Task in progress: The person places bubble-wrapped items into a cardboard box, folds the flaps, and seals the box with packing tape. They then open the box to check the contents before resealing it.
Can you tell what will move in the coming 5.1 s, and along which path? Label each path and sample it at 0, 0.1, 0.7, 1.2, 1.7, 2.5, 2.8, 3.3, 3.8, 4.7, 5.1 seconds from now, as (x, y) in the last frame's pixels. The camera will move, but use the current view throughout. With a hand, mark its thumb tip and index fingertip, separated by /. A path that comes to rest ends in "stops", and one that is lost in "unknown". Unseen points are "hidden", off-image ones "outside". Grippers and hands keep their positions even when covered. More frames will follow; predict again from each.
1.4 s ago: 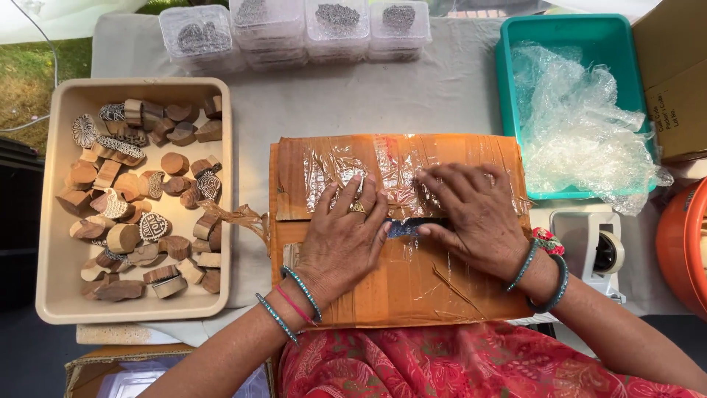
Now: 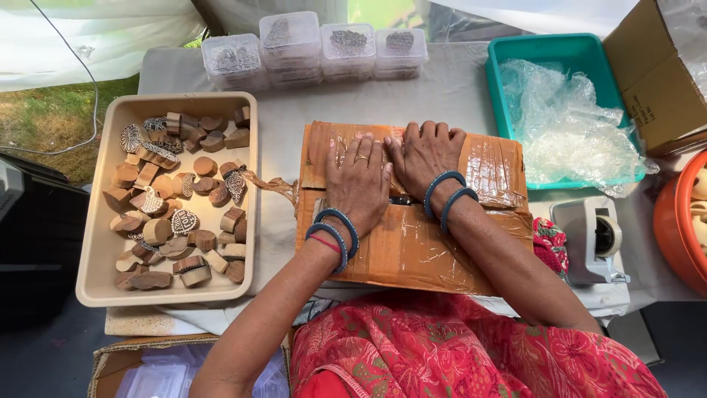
brown cardboard box: (413, 208) (410, 207) (407, 210) (405, 215) (404, 211) (406, 223) (405, 218) (406, 216) (400, 214) (395, 201) (389, 204)
left hand: (389, 168)/(376, 140) (383, 163)/(376, 142) (400, 231)/(379, 181) (384, 203)/(373, 166) (384, 224)/(349, 167) (310, 157)/(310, 151) (397, 245)/(363, 190) (409, 237)/(376, 186) (405, 230)/(383, 194) (400, 220)/(380, 188) (399, 218)/(378, 187)
right hand: (387, 139)/(412, 140) (386, 140)/(411, 141) (388, 144)/(412, 142) (383, 163)/(409, 150) (378, 164)/(407, 134) (366, 170)/(390, 147) (365, 166)/(389, 142) (406, 216)/(394, 180) (413, 226)/(408, 184) (541, 273)/(536, 282) outside/(668, 333)

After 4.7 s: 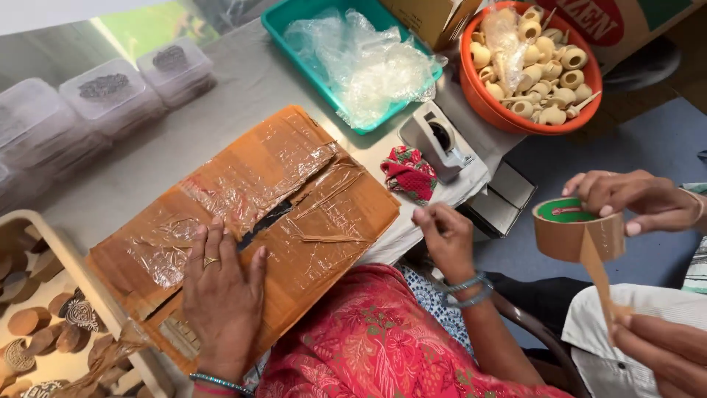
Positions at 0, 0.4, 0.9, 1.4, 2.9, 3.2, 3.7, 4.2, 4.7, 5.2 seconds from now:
brown cardboard box: (247, 238) (245, 243) (261, 237) (263, 241) (266, 237) (271, 236) (260, 246) (249, 245) stops
brown packing tape roll: (578, 229) (578, 229) (420, 194) (246, 161) (252, 206) (255, 207) (273, 191) (249, 247) (247, 249) (262, 250)
left hand: (268, 249)/(230, 229) (266, 248)/(228, 229) (279, 243)/(237, 214) (276, 245)/(207, 211) (251, 250)/(242, 233) (252, 252)/(242, 226) (240, 260)/(202, 235) (230, 262)/(203, 232) (232, 254)/(204, 235) (239, 280)/(219, 242)
right hand: (418, 212)/(420, 220) (556, 268)/(517, 208) (422, 227)/(420, 162) (253, 175)/(238, 126) (388, 240)/(383, 238) (281, 223)/(269, 211) (309, 172)/(290, 178) (273, 230)/(237, 195) (311, 207)/(318, 203) (357, 156)/(366, 152)

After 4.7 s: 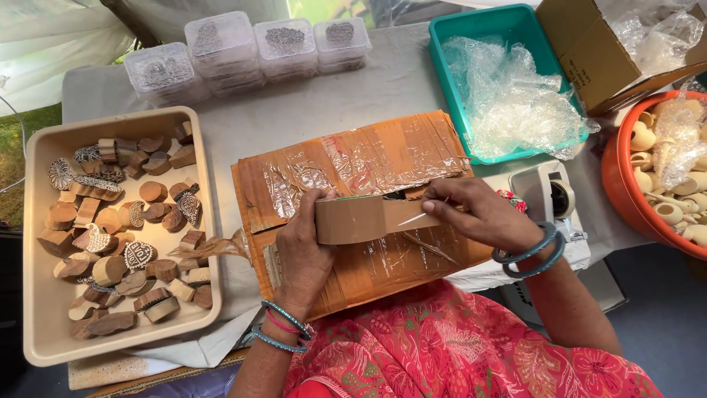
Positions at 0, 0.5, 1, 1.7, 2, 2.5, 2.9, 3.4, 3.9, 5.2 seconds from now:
brown packing tape roll: (350, 219) (362, 225) (370, 215) (382, 209) (381, 211) (400, 200) (402, 196) (377, 203) (375, 207) (314, 238)
left hand: (336, 218)/(324, 192) (331, 242)/(334, 203) (353, 240)/(346, 196) (366, 245)/(358, 192) (364, 246)/(355, 192) (383, 236)/(375, 179) (394, 238)/(368, 177) (369, 224)/(349, 183) (370, 246)/(336, 191) (307, 265)/(296, 213)
right hand: (425, 206)/(430, 205) (495, 175)/(500, 175) (484, 171)/(494, 182) (445, 173)/(441, 177) (427, 188)/(422, 184) (433, 227)/(426, 147) (405, 207)/(400, 176) (396, 221)/(361, 158) (383, 224)/(361, 184) (382, 221)/(377, 175)

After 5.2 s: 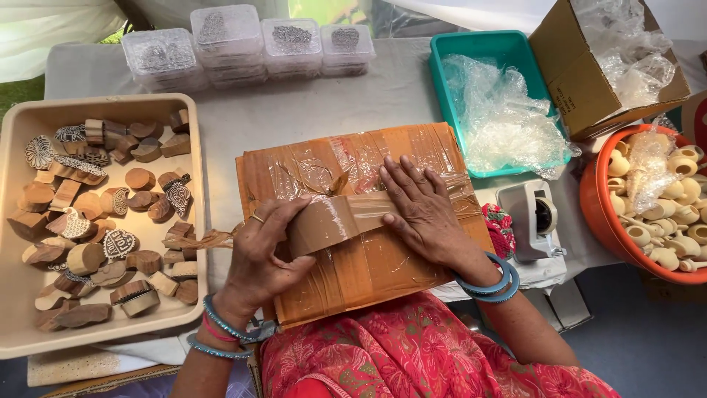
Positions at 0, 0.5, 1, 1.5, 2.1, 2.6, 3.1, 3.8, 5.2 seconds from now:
brown cardboard box: (365, 221) (365, 221) (365, 221) (357, 218) (352, 211) (355, 212) (358, 222) (360, 215) (349, 219)
brown packing tape roll: (321, 224) (269, 230) (249, 225) (238, 240) (205, 243) (182, 267) (170, 276) (209, 259) (236, 244)
left hand: (310, 252)/(307, 197) (251, 253)/(249, 204) (261, 244)/(248, 188) (236, 265)/(240, 194) (206, 263)/(199, 208) (179, 287)/(188, 217) (164, 290)/(174, 222) (203, 266)/(212, 224) (226, 243)/(232, 207)
right hand: (385, 215)/(383, 169) (379, 217)/(382, 170) (357, 195)/(367, 183) (304, 153)/(305, 142) (305, 159)/(307, 156) (312, 160)/(308, 143) (313, 172)/(308, 145) (316, 168)/(310, 144) (300, 177)/(288, 143)

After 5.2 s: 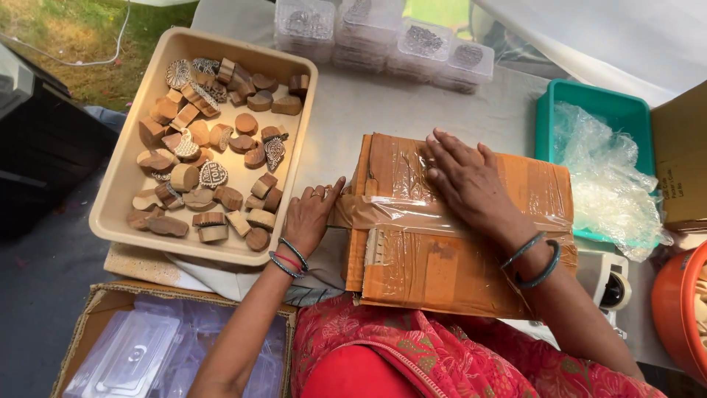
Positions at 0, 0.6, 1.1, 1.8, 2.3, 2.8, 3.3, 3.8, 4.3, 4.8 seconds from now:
brown cardboard box: (463, 227) (477, 231) (485, 235) (474, 235) (467, 229) (472, 221) (470, 221) (476, 221) (469, 224) (460, 218)
brown packing tape roll: (333, 211) (326, 210) (324, 196) (331, 211) (338, 214) (337, 217) (331, 210) (337, 199) (321, 216) hidden
left hand: (323, 206)/(344, 177) (321, 209)/(334, 183) (318, 203)/(322, 196) (315, 225)/(327, 178) (337, 214)/(345, 181) (342, 207)/(348, 197) (334, 201)/(337, 195) (328, 195)/(331, 194) (329, 200)/(330, 203) (335, 197)/(338, 195)
right hand: (435, 173)/(432, 139) (373, 261)/(368, 205) (448, 213)/(456, 163) (403, 224)/(398, 179) (376, 232)/(365, 194) (379, 225)/(375, 187) (376, 227)/(375, 188) (376, 229)/(370, 192) (377, 217)/(371, 190) (346, 196)/(349, 189)

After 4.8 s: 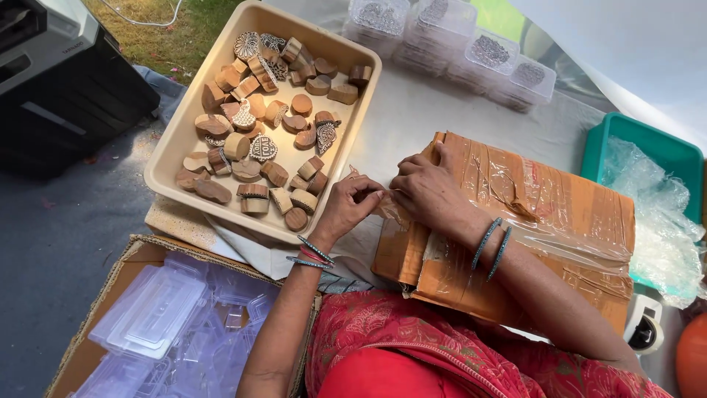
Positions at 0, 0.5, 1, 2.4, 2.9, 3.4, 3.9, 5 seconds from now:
left hand: (381, 194)/(383, 193) (387, 190)/(386, 193) (389, 191)/(387, 192) (377, 210)/(377, 203) (369, 199)/(357, 185) (348, 139)/(343, 138) (337, 126)/(338, 120) (304, 172)/(296, 185)
right hand: (394, 195)/(397, 188) (394, 200)/(400, 201) (398, 210)/(400, 202) (390, 212)/(409, 200) (395, 208)/(407, 205) (396, 200)/(397, 202) (395, 206)/(391, 205) (392, 216)/(385, 204)

